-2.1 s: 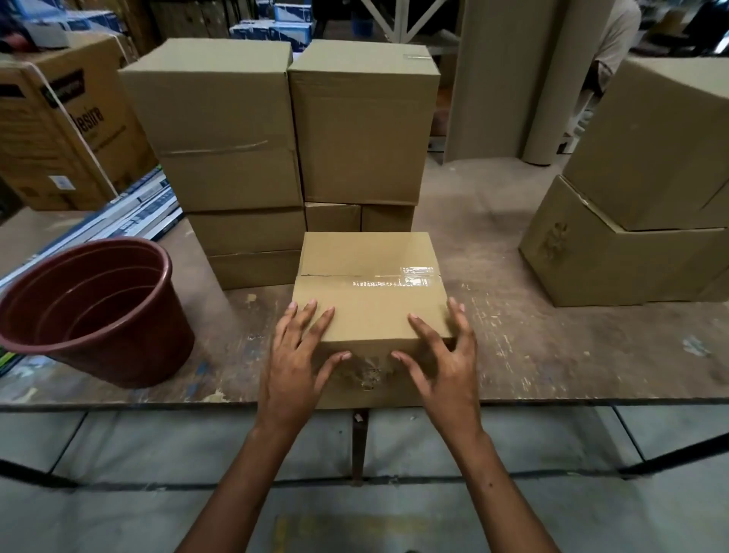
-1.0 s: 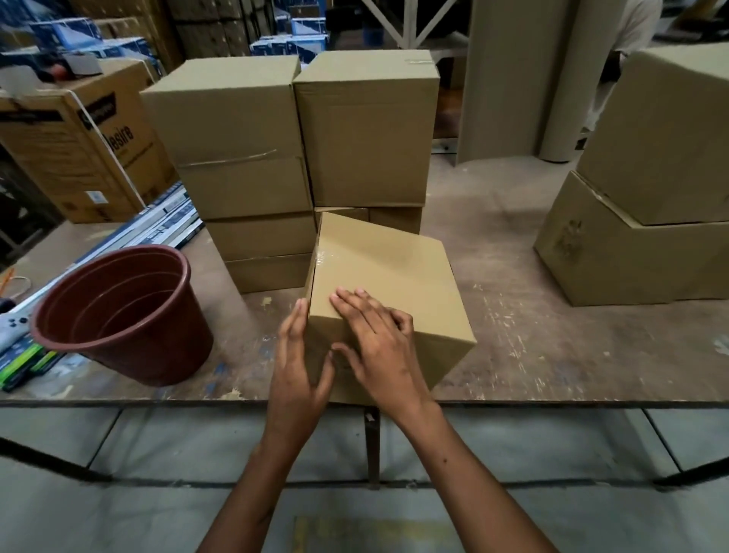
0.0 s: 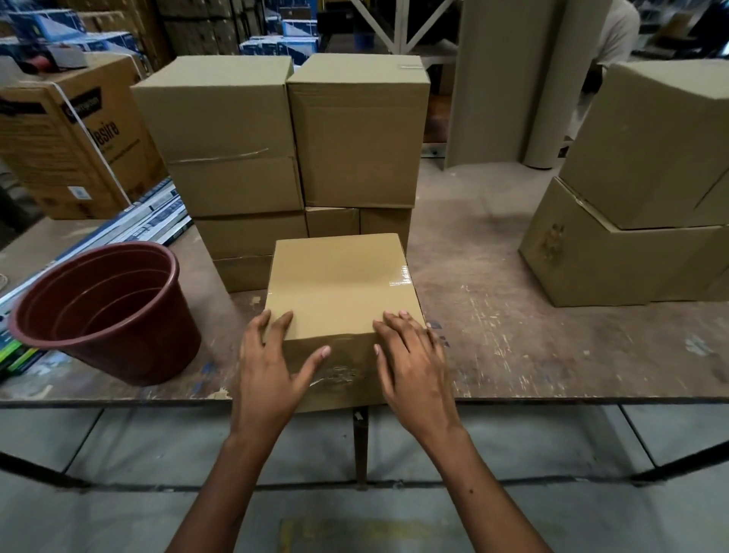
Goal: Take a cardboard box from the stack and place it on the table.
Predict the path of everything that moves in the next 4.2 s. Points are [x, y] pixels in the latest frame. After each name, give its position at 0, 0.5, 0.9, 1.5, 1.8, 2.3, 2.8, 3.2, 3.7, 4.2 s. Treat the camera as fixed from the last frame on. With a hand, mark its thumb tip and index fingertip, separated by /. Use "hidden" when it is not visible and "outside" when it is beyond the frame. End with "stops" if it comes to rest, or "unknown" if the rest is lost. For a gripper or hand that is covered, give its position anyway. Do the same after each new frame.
small taped cardboard box: [342, 317] [345, 317] [347, 317] [336, 314] [347, 300] [330, 315] [335, 315] [336, 312] [325, 305] [387, 313]
left hand: [324, 344]/[288, 307] [331, 340]/[293, 294] [352, 345]/[332, 295] [406, 335]/[423, 296] [359, 298]/[358, 260] [265, 335]/[248, 303] [283, 347]/[265, 320] [355, 342]/[333, 288] [333, 325]/[319, 284] [325, 350]/[306, 322]
right hand: [383, 346]/[382, 318] [405, 340]/[410, 309] [389, 347]/[432, 315] [390, 346]/[417, 314] [365, 316]/[384, 274] [345, 326]/[347, 296] [388, 327]/[388, 303] [387, 325]/[418, 295] [374, 312]/[404, 276] [352, 351]/[324, 310]

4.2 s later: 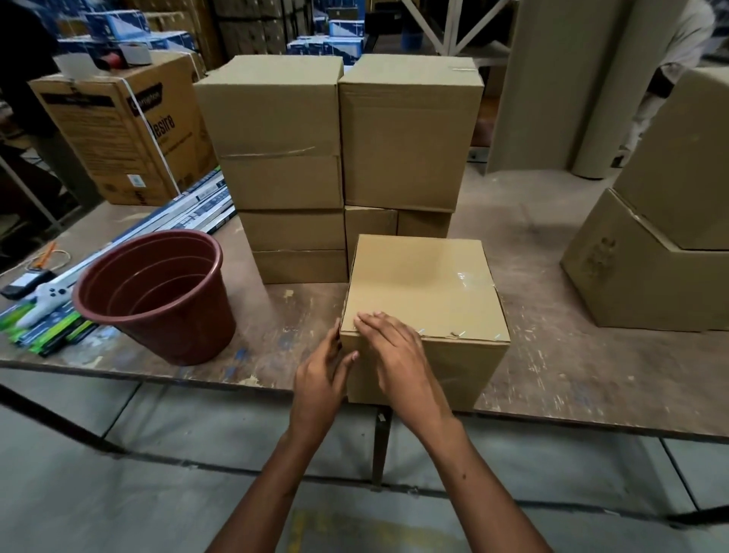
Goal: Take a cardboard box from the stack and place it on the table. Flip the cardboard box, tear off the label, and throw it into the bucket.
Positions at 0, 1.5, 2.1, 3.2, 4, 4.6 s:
left hand: [357, 349]/[340, 320] [385, 337]/[319, 278] [383, 383]/[338, 339] [366, 299]/[347, 277] [343, 293]/[340, 278] [343, 291]/[327, 273]
right hand: [383, 353]/[360, 309] [440, 335]/[503, 289] [439, 386]/[495, 356] [391, 306]/[389, 286] [350, 291]/[354, 275] [344, 294]/[348, 280]

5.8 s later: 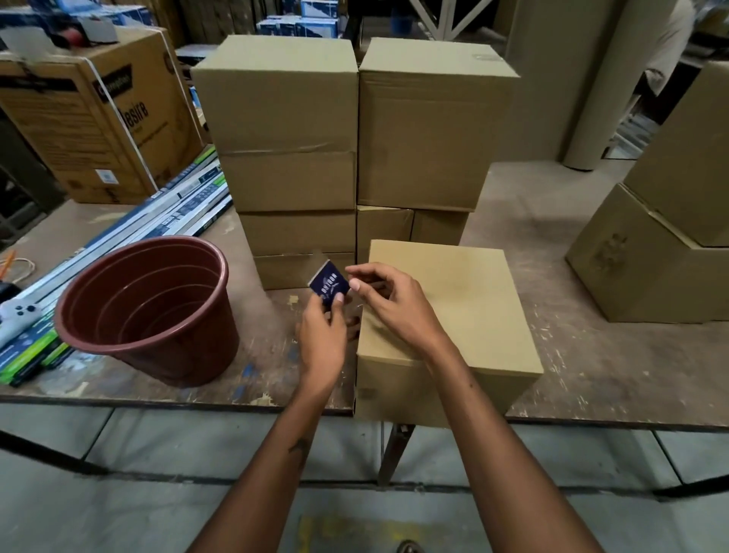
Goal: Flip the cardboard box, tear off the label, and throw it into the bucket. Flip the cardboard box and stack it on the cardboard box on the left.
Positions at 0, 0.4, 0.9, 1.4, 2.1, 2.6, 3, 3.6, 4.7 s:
small taped cardboard box: [444, 328] [444, 328] [444, 328] [444, 328] [444, 328] [444, 328] [444, 328] [436, 330] [442, 282]
white barcode label with blue back: [328, 283] [352, 287] [277, 282] [177, 288] hidden hidden hidden hidden hidden
left hand: [342, 289]/[343, 288] [328, 289]/[332, 258] [272, 289]/[274, 291] [162, 300]/[162, 291] [170, 284]/[173, 273] [332, 273]/[339, 265] [366, 292]/[364, 273] [378, 292]/[371, 288] [390, 320]/[322, 269]
right hand: [356, 277]/[351, 264] [359, 264]/[347, 277] [286, 285]/[305, 268] [186, 291]/[193, 290] [201, 282]/[200, 278] [348, 276]/[350, 261] [378, 303]/[376, 279] [462, 301]/[474, 286] [483, 298]/[523, 261]

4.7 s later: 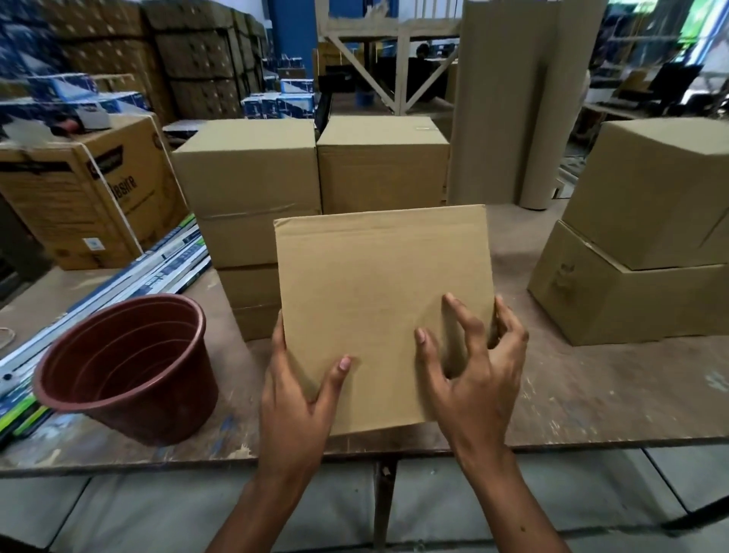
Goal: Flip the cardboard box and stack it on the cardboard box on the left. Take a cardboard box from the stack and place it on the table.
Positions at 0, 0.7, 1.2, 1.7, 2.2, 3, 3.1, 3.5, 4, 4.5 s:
small taped cardboard box: [387, 317] [380, 178] [352, 8] [372, 41] [367, 74] stops
left hand: [341, 353]/[281, 313] [324, 230]/[225, 167] [297, 58]/outside [324, 77]/[267, 11] [336, 102]/[293, 49] [340, 112]/[296, 61] [353, 125]/[316, 68] [406, 164]/[404, 122] [571, 212]/[568, 177] [700, 209]/[688, 170]
right hand: [422, 328]/[451, 294] [450, 193]/[500, 139] [410, 42]/outside [421, 87]/[428, 22] [425, 114]/[422, 55] [418, 117]/[426, 69] [413, 122]/[425, 76] [437, 156]/[449, 107] [573, 215]/[602, 171] [703, 216]/outside

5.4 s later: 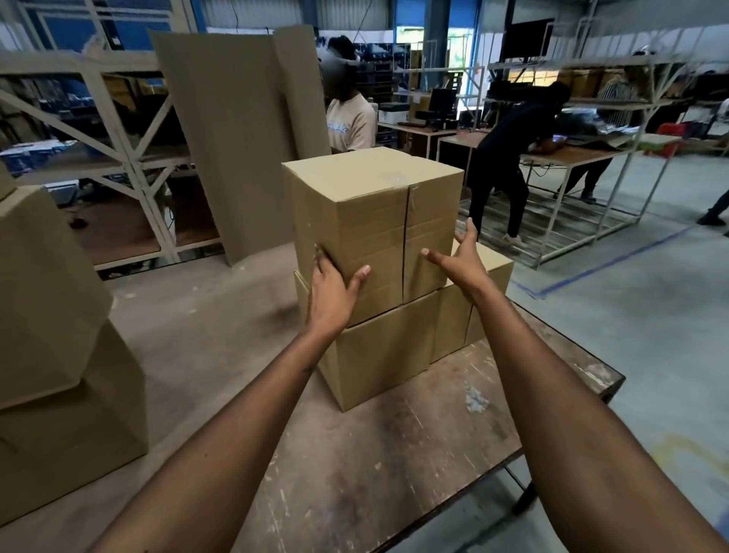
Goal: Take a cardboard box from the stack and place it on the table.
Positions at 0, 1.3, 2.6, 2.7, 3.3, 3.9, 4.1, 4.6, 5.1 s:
cardboard box with taped seam: [374, 231] [186, 394] outside outside outside outside outside outside outside
left hand: [367, 262]/[315, 243] outside/[86, 550] outside outside outside outside outside outside outside
right hand: [421, 249]/[469, 218] [249, 481]/[285, 446] outside outside outside/[85, 495] outside outside outside outside

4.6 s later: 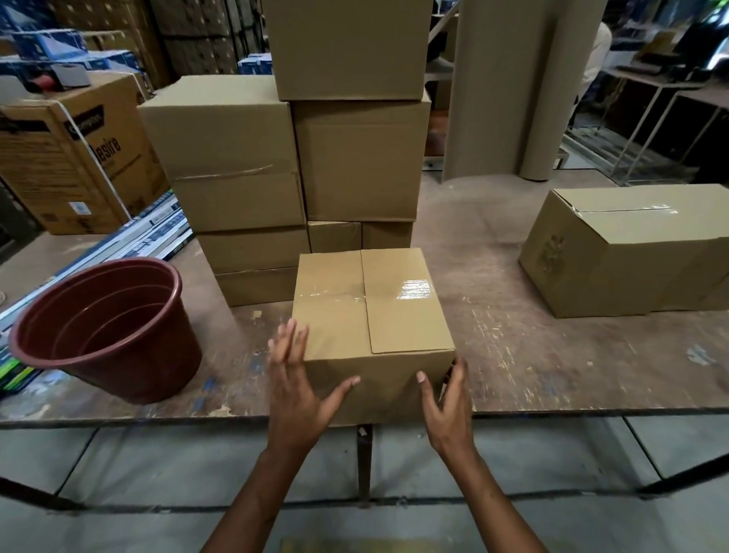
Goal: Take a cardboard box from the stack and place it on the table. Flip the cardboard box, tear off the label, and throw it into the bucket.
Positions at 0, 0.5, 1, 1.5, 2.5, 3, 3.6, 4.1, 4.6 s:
cardboard box with taped seam: [370, 334] [346, 324] [375, 321] [364, 327] stops
left hand: [356, 373]/[301, 321] [388, 354]/[373, 302] [322, 358]/[296, 336] [321, 344]/[286, 308] [319, 386]/[287, 350] [329, 387]/[299, 361] [333, 283]/[324, 264] [332, 268]/[330, 262] [327, 264]/[329, 258]
right hand: [420, 367]/[446, 340] [401, 350]/[425, 324] [327, 347]/[317, 307] [391, 324]/[396, 299] [385, 379]/[434, 340] [400, 391]/[431, 363] [359, 298]/[363, 277] [351, 263]/[359, 255] [333, 257]/[353, 255]

